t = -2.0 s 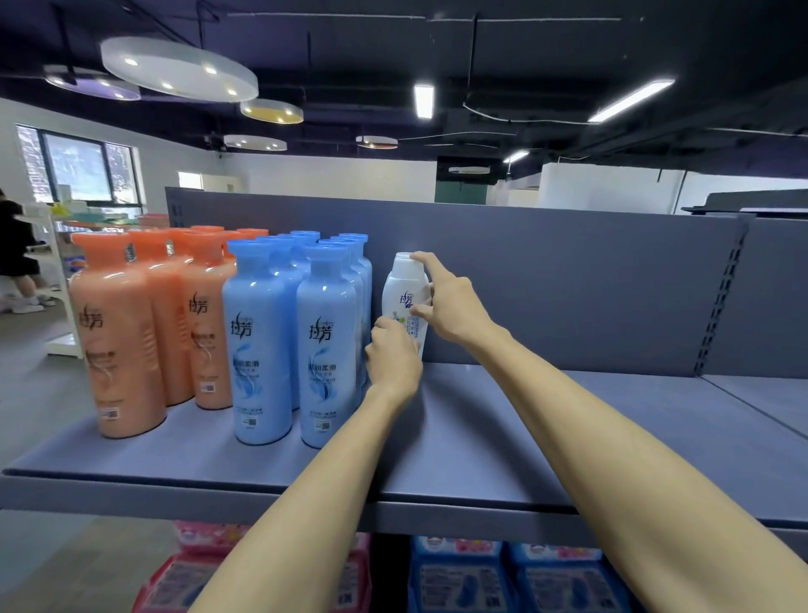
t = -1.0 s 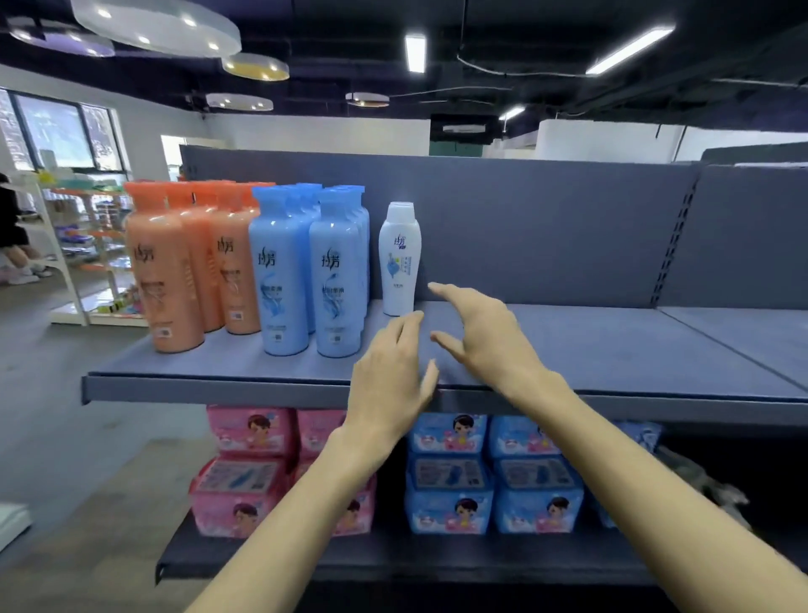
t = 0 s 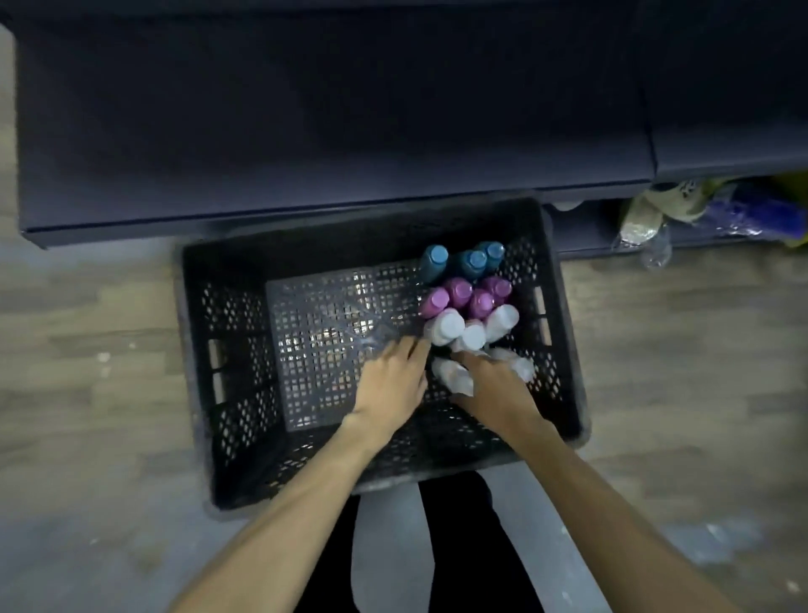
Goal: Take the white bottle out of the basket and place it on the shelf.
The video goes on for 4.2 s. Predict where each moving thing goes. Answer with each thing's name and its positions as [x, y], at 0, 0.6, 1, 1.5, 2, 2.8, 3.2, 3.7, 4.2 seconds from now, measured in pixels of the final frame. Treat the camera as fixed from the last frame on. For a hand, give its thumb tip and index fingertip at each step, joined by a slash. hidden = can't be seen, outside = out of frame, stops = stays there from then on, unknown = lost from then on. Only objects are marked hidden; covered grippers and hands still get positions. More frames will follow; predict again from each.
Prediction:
white shampoo bottle: [453, 375] [448, 360] [401, 226] hidden hidden hidden hidden hidden hidden
left hand: [414, 386]/[419, 353] [415, 396]/[413, 345] [453, 297]/[383, 214] unknown
right hand: [454, 396]/[451, 354] [454, 376]/[445, 339] [420, 239]/[365, 92] unknown

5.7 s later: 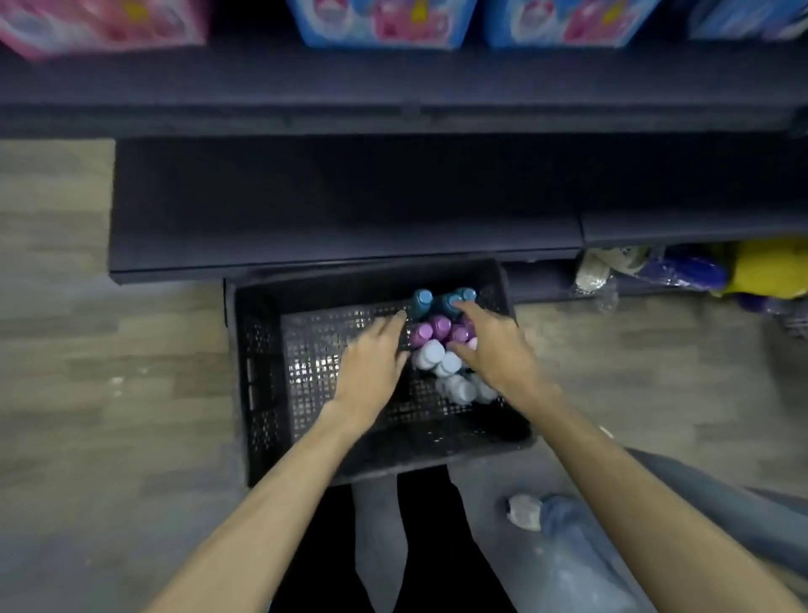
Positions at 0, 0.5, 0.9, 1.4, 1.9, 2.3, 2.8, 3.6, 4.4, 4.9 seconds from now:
white shampoo bottle: [428, 356] [423, 353] [423, 350] [423, 299] outside hidden hidden hidden hidden hidden
left hand: [404, 352]/[400, 310] [397, 384]/[396, 355] [406, 382]/[405, 349] [438, 325]/[423, 299] outside unknown
right hand: [451, 346]/[453, 306] [429, 359]/[429, 337] [433, 354]/[430, 336] [425, 306]/[427, 254] unknown

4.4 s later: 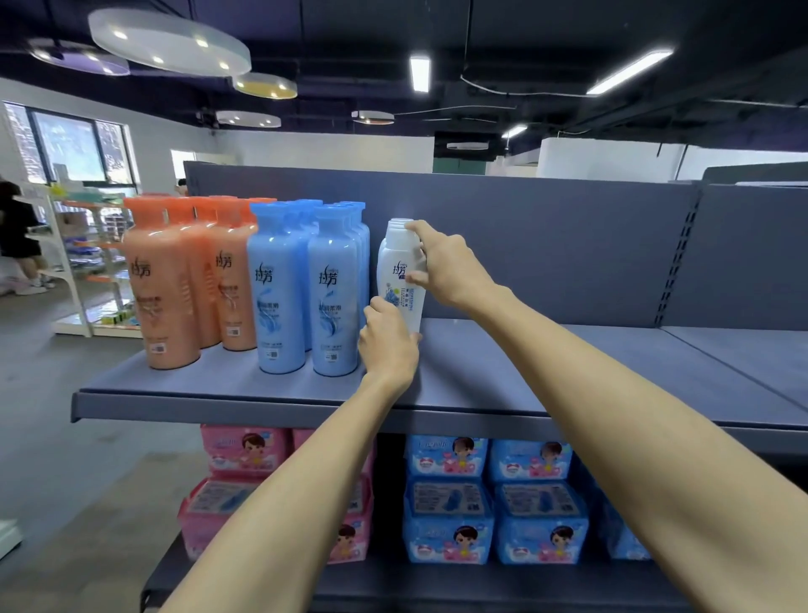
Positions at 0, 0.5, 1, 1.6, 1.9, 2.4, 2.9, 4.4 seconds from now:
white shampoo bottle: [401, 284] [400, 288] [399, 286] [396, 311] stops
white shampoo bottle: outside outside outside outside outside outside outside [413, 542]
left hand: [417, 334]/[382, 311] [415, 332]/[381, 309] [422, 345]/[391, 321] [457, 475]/[438, 425] outside/[443, 586] outside outside [410, 566]/[401, 531]
right hand: [408, 275]/[408, 230] [406, 271]/[404, 227] [421, 302]/[421, 239] [471, 430]/[471, 367] [504, 604]/[500, 546] outside outside [420, 555]/[414, 487]

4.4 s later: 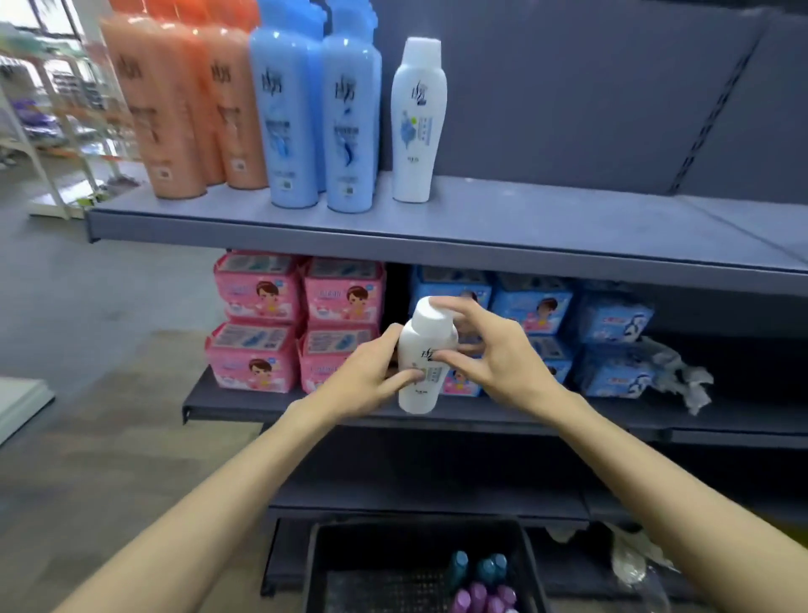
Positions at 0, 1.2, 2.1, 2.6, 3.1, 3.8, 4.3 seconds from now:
white shampoo bottle: [425, 356] [419, 136] [416, 132] [410, 143] stops
left hand: [423, 372]/[415, 348] [434, 173]/[395, 147] [424, 171]/[391, 163] [429, 192]/[397, 166] [460, 404]/[440, 373] outside/[467, 610] outside
right hand: [435, 357]/[431, 303] [427, 98]/[428, 30] [425, 100]/[432, 31] [452, 161]/[463, 83] [486, 383]/[484, 338] outside outside

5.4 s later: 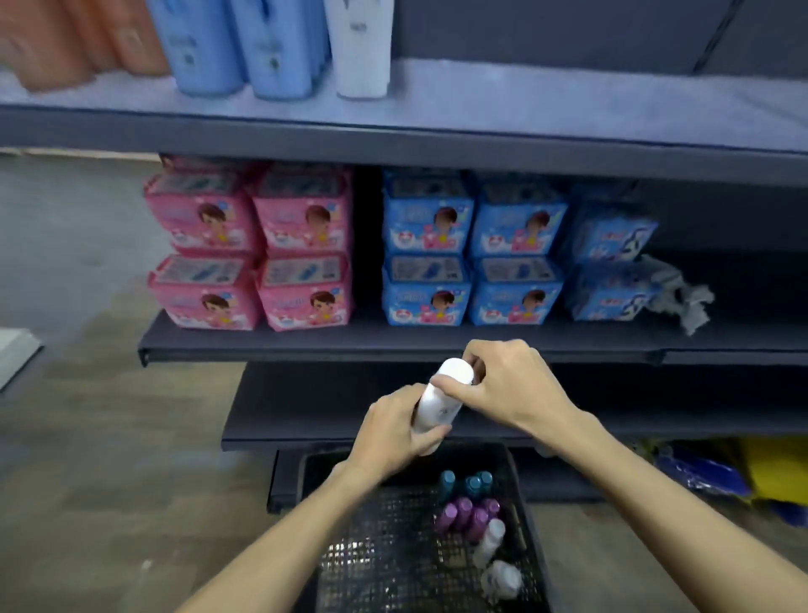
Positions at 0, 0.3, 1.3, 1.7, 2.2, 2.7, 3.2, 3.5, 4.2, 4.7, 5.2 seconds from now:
white shampoo bottle: [441, 404] [426, 337] outside outside outside outside outside outside stops
left hand: [449, 425]/[439, 402] [441, 349]/[422, 331] [495, 48]/[426, 22] [482, 39]/[436, 10] [446, 37]/[414, 2] [434, 32]/outside [460, 27]/outside [480, 2]/outside [486, 185]/[472, 132] [462, 414]/[455, 383] [466, 558]/[461, 530]
right hand: [436, 379]/[469, 377] [405, 284]/[465, 284] outside outside outside outside outside outside [534, 123]/[554, 28] [499, 401]/[503, 367] [502, 543]/[493, 518]

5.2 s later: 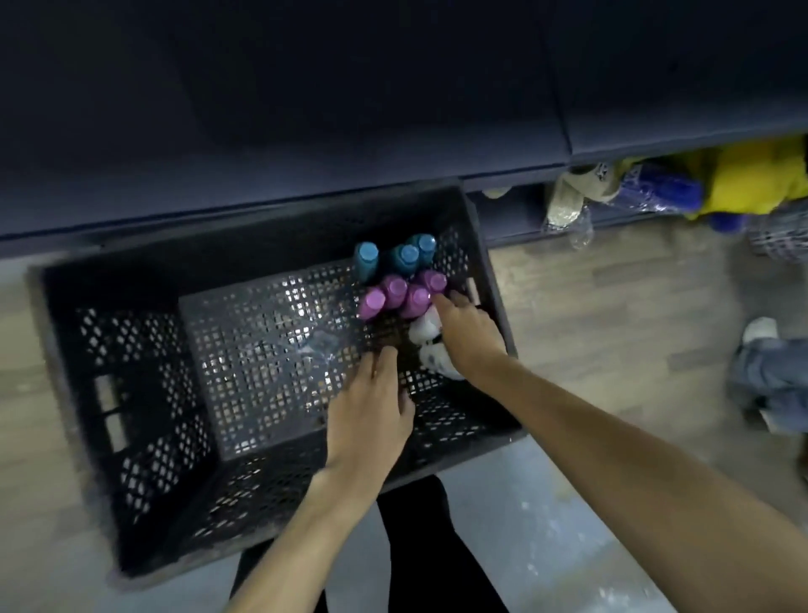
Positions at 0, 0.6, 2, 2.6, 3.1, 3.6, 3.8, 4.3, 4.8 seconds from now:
left hand: [404, 385]/[392, 345] [388, 391]/[377, 352] unknown
right hand: [454, 336]/[440, 304] [447, 317]/[432, 303] unknown

